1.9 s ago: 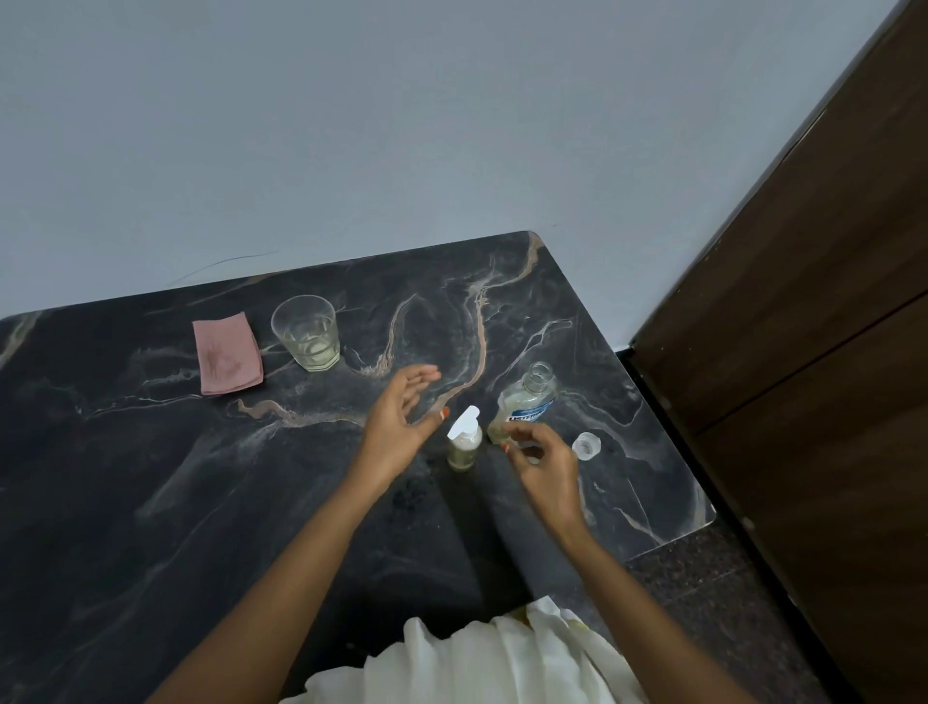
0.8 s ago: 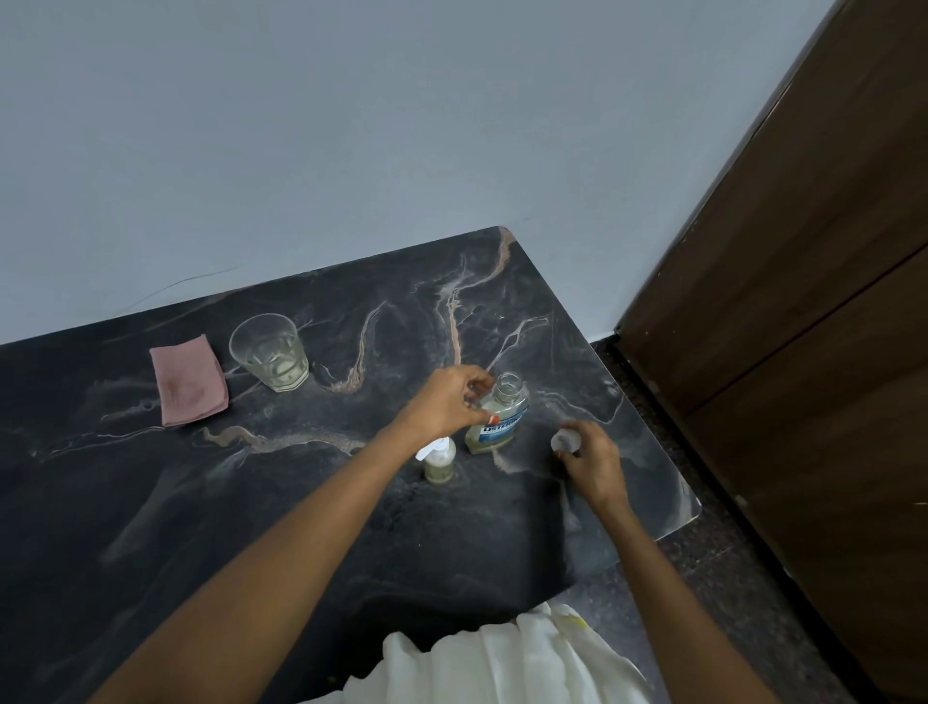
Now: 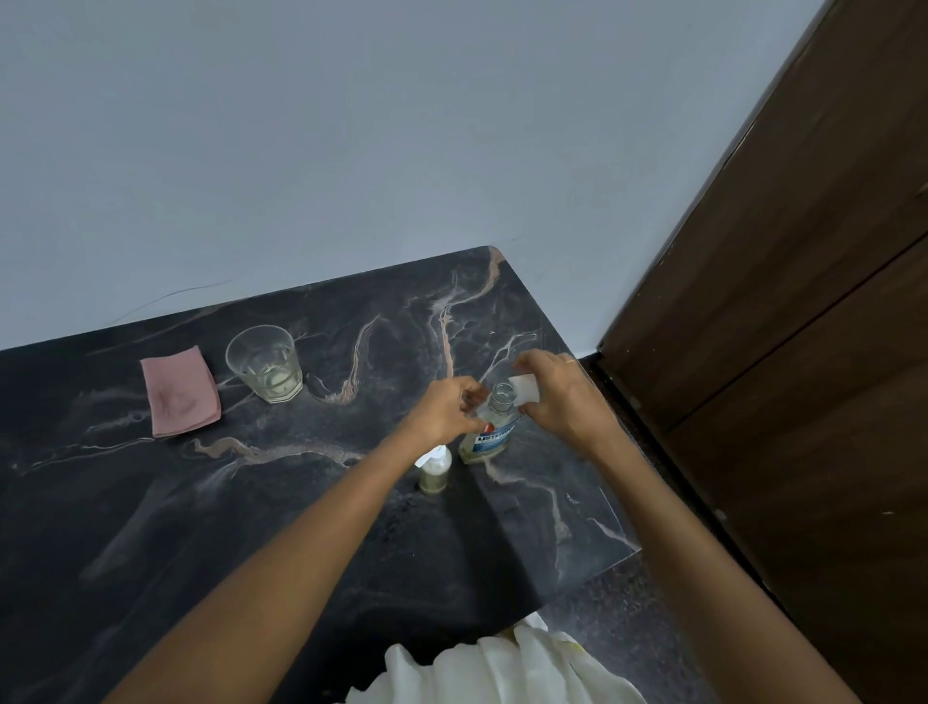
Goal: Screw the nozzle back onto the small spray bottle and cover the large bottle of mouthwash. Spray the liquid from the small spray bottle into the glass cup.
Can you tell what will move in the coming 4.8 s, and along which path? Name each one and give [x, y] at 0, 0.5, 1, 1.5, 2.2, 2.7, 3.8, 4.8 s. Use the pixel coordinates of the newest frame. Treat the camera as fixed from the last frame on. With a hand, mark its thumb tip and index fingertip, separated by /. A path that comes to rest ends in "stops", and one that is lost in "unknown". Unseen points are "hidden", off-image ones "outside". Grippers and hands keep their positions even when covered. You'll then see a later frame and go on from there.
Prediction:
translucent white bottle cap: [523, 389] [509, 390] stops
left hand: [488, 430]/[485, 394] [491, 427]/[483, 394] [492, 428]/[482, 394] [493, 427]/[484, 396] [493, 429]/[484, 398] [494, 428]/[482, 398] [417, 406]/[402, 379] [280, 382]/[245, 342]
right hand: [523, 405]/[518, 367] [515, 399]/[493, 375] [513, 402]/[488, 378] [504, 413]/[485, 358] [496, 380]/[495, 359] [499, 398]/[484, 375] [410, 384]/[407, 360] [273, 384]/[281, 325]

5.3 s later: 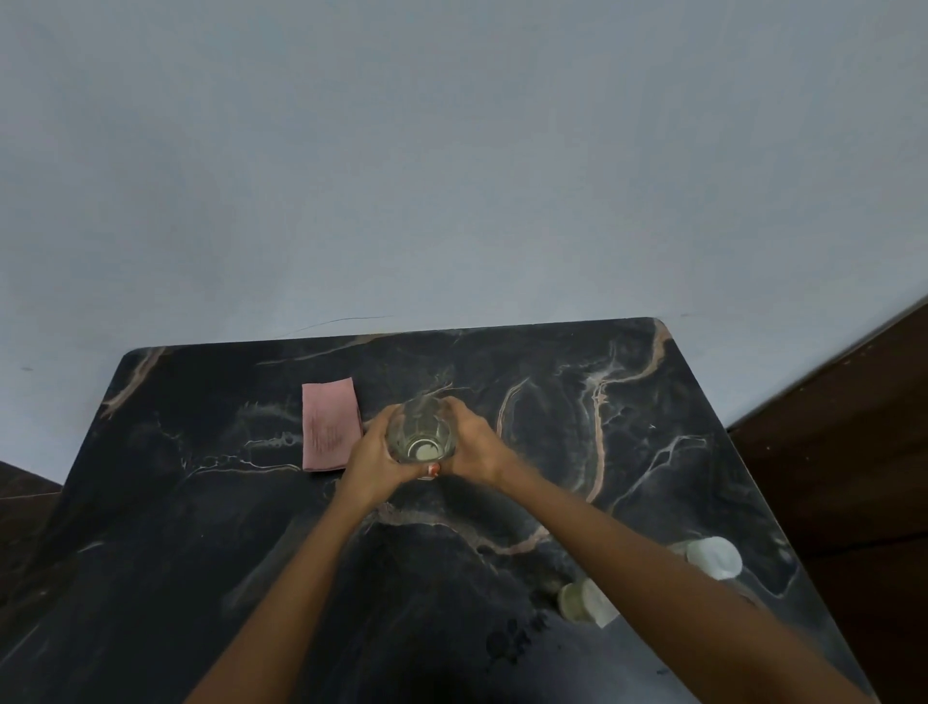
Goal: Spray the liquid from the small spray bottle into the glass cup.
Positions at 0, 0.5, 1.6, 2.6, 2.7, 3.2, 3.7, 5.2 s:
small spray bottle with white nozzle: [586, 601] [586, 601] [586, 601] [586, 601] [586, 601] [594, 597] [576, 595] [532, 637]
clear glass cup: [422, 433] [436, 543] [468, 680] [478, 667] [478, 667] [479, 666] [477, 663] [477, 671]
left hand: [439, 470]/[413, 409] [454, 590]/[423, 490] outside/[453, 600] outside/[450, 586] stops
right hand: [423, 466]/[434, 403] [436, 564]/[458, 482] outside/[490, 605] [597, 672]/[590, 629] [602, 654]/[600, 587] [580, 629]/[601, 550] [565, 623]/[590, 549] [517, 662]/[518, 632]

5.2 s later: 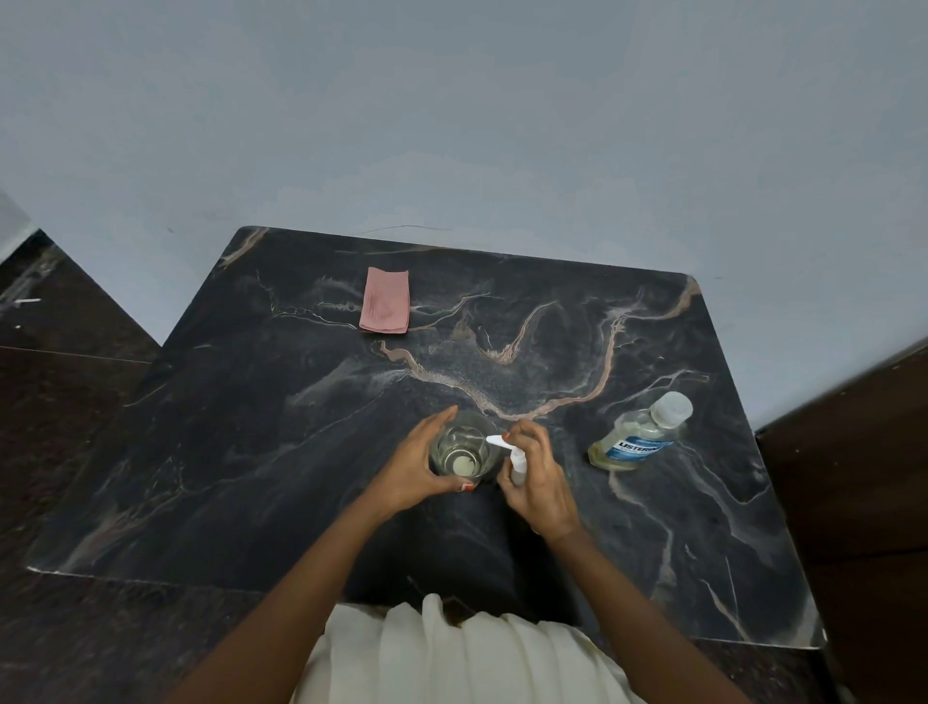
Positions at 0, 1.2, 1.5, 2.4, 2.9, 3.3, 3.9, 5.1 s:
small spray bottle with white nozzle: [513, 460] [513, 456] [517, 454] [550, 457] [555, 463] [553, 456] [533, 325] [516, 292]
clear glass cup: [465, 449] [464, 448] [464, 447] [464, 446] [463, 448] [461, 437] [457, 325] [452, 289]
left hand: [471, 487]/[455, 407] [471, 485]/[455, 406] [471, 488]/[455, 407] [474, 490]/[451, 407] [489, 502]/[448, 426] [484, 478]/[453, 420] [479, 356]/[446, 312] [471, 312]/[434, 278]
right hand: [498, 468]/[502, 432] [498, 460]/[501, 429] [503, 458]/[505, 423] [525, 453]/[551, 422] [521, 477]/[562, 455] [529, 473]/[552, 451] [522, 348]/[541, 316] [514, 315]/[522, 281]

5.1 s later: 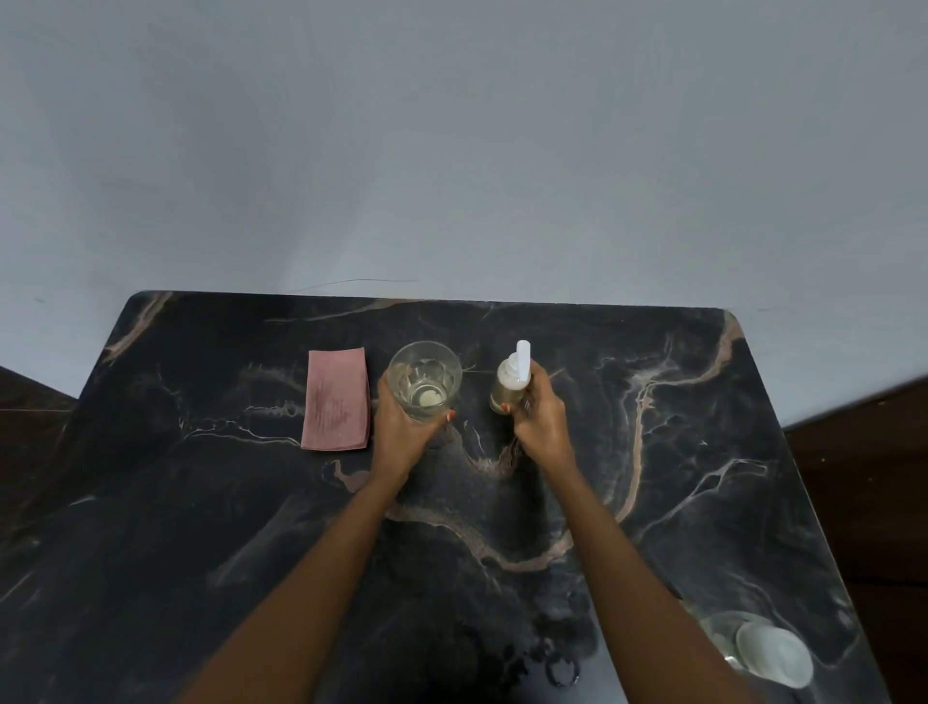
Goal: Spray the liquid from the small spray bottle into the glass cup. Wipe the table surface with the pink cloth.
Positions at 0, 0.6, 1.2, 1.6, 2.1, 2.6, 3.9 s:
Listerine mouthwash bottle: [728, 642] [728, 642] [728, 642] [728, 642] [713, 635] [686, 543] [613, 377]
translucent white bottle cap: [776, 655] [776, 655] [776, 655] [776, 655] [771, 649] [742, 538] [640, 345]
left hand: [453, 412]/[399, 363] [460, 480]/[403, 417] [559, 661]/[530, 584] [645, 701]/[624, 606] [692, 655]/[680, 597] [663, 553]/[660, 509] [599, 386]/[591, 359]
right hand: [511, 408]/[518, 359] [526, 470]/[548, 420] [582, 658]/[597, 602] outside/[684, 680] [686, 650]/[728, 599] [662, 557]/[700, 517] [603, 394]/[627, 364]

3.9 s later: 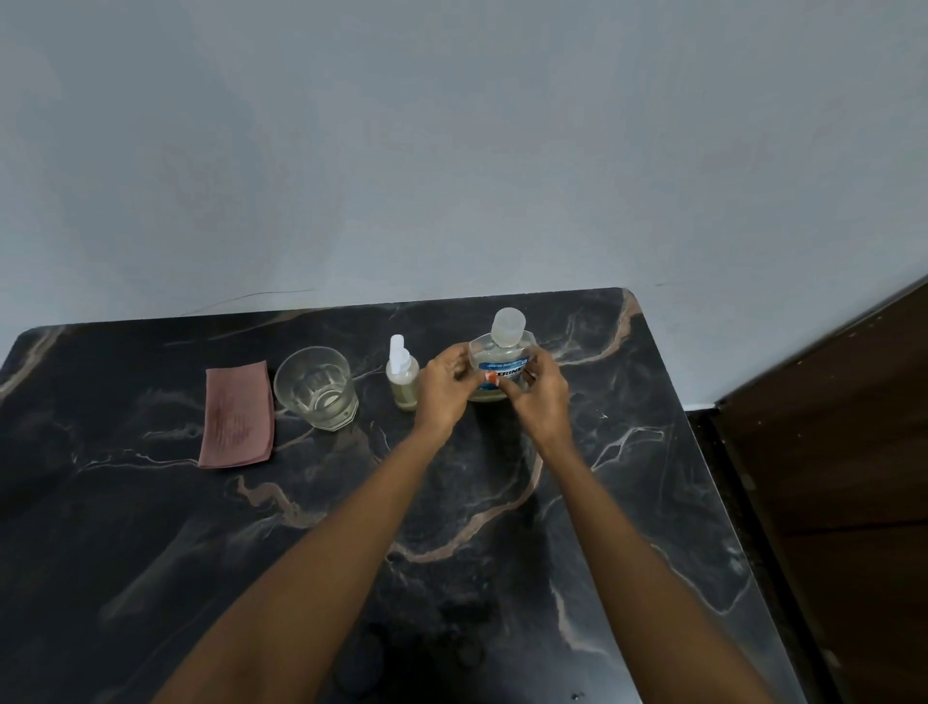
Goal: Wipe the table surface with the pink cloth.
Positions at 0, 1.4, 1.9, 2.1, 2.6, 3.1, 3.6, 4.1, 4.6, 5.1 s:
folded pink cloth: [236, 415] [236, 415] [236, 415] [236, 415] [235, 414] [235, 466] [334, 596] [426, 683] [425, 682] [424, 654]
left hand: [487, 371]/[479, 347] [339, 549]/[322, 498] [221, 482]/[203, 442] [200, 445]/[187, 413] [205, 429]/[208, 401] [202, 487]/[205, 451] [302, 624]/[308, 575] outside/[397, 652] [353, 687]/[358, 643] [284, 646]/[271, 593]
right hand: [493, 378]/[516, 347] [376, 535]/[389, 506] [273, 488]/[294, 449] [261, 467]/[278, 434] [260, 449]/[262, 427] [266, 501]/[259, 494] [365, 642]/[345, 654] outside outside/[442, 657] [388, 679]/[416, 609]

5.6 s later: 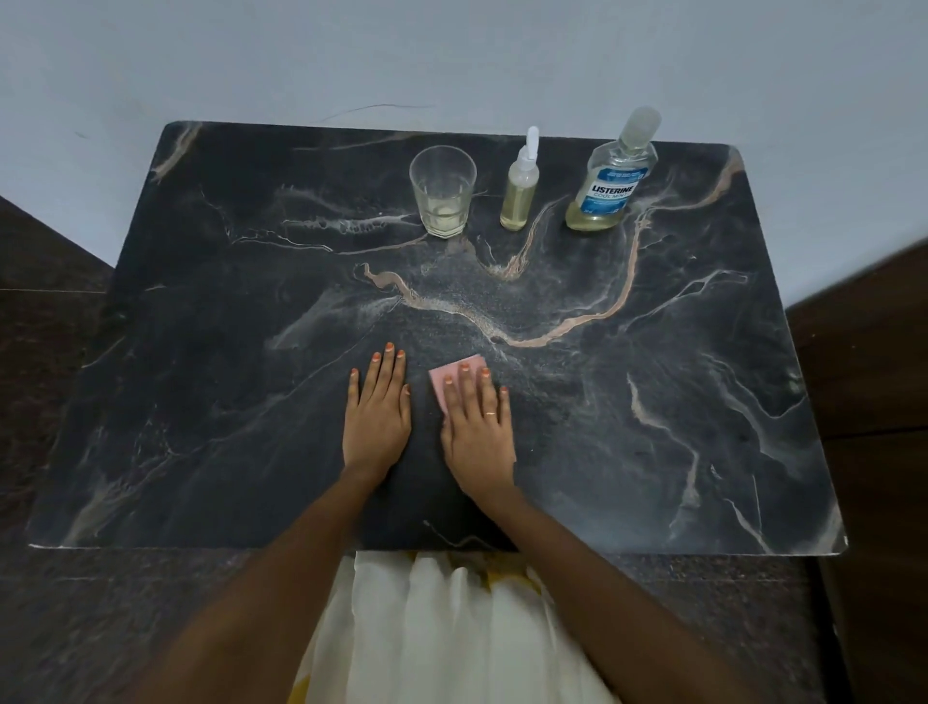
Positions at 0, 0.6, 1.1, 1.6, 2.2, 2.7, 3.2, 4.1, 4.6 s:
folded pink cloth: [467, 399] [603, 377] [451, 369] [599, 338] [444, 337] [649, 343] [572, 358] [672, 410] [601, 411]
right hand: [451, 423]/[456, 388] [575, 376]/[601, 344] [429, 383]/[432, 346] [577, 335]/[597, 305] [425, 351]/[428, 319] [624, 341]/[646, 315] [545, 358]/[563, 327] [646, 408]/[668, 383] [571, 419]/[586, 390]

